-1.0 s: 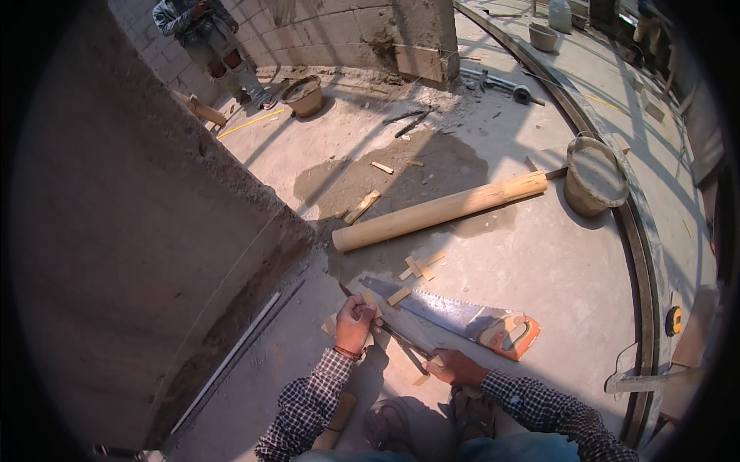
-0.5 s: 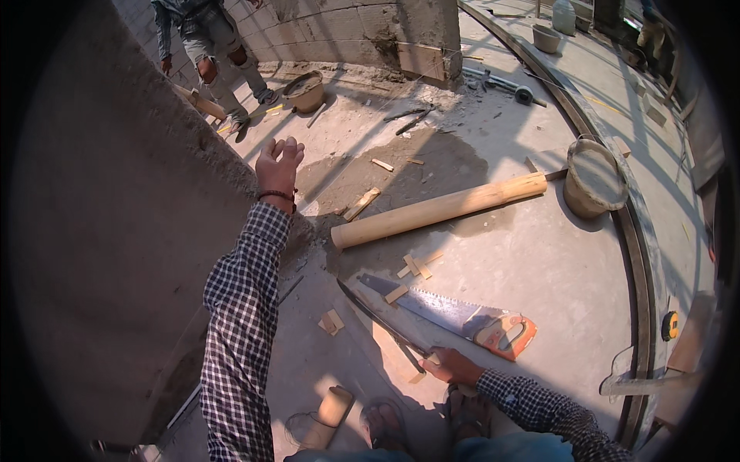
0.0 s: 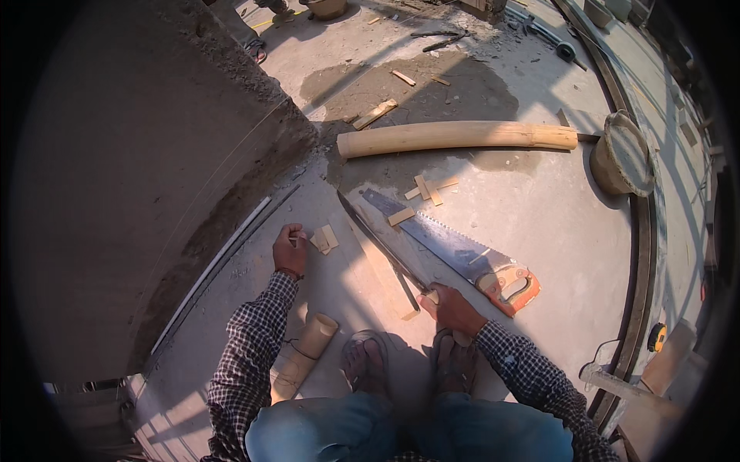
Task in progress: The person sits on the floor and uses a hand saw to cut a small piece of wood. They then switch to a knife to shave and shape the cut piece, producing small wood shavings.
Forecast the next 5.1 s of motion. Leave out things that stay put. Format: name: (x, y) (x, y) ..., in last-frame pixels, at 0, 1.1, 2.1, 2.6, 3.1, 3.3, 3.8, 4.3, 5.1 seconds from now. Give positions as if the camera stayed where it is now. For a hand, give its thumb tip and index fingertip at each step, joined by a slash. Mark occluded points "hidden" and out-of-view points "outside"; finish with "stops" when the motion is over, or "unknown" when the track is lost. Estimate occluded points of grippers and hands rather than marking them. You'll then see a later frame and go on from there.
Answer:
long knife with wooden handle: (395, 262) (398, 263) (393, 255) (387, 250) (416, 166) (423, 170) (389, 253) stops
small flat wood piece: (328, 237) (326, 235) (363, 235) (362, 237) (361, 237) (366, 235) (361, 237) (359, 238) (356, 249)
left hand: (302, 234)/(298, 228) (318, 232)/(311, 226) (368, 235)/(361, 230) (370, 239)/(363, 233) (368, 237)/(361, 232) (370, 236)/(364, 232) (369, 236)/(362, 233) (370, 236)/(363, 234) (367, 246)/(345, 227)
right hand: (418, 302)/(427, 297) (413, 298)/(421, 295) (418, 296)/(427, 281) (416, 297)/(426, 284) (416, 205)/(416, 215) (427, 232)/(434, 225) (420, 300)/(426, 286) (417, 296)/(423, 283) (415, 291)/(420, 277)

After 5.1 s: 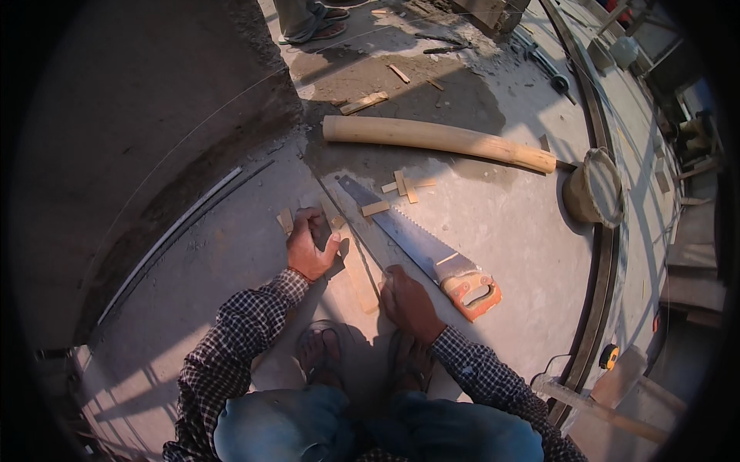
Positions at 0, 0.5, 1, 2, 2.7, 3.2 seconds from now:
long knife with wooden handle: (361, 240) (359, 238) (359, 243) (370, 251) (360, 196) (377, 193)
short bamboo tube with wire: (293, 331) (293, 331) (293, 331) (293, 331) (258, 301) (238, 229)
small flat wood piece: (334, 234) (334, 233) (331, 224) (305, 157) hidden hidden
left hand: (338, 234)/(318, 211) (333, 229)/(316, 212) (333, 224)/(325, 220) (314, 152)/(301, 128) (269, 321)/(242, 295) (260, 285)/(253, 245)
right hand: (382, 286)/(388, 272) (383, 287)/(390, 275) (382, 287)/(390, 273) (391, 303)/(396, 290) (387, 245)/(392, 219) (434, 315)/(439, 295)

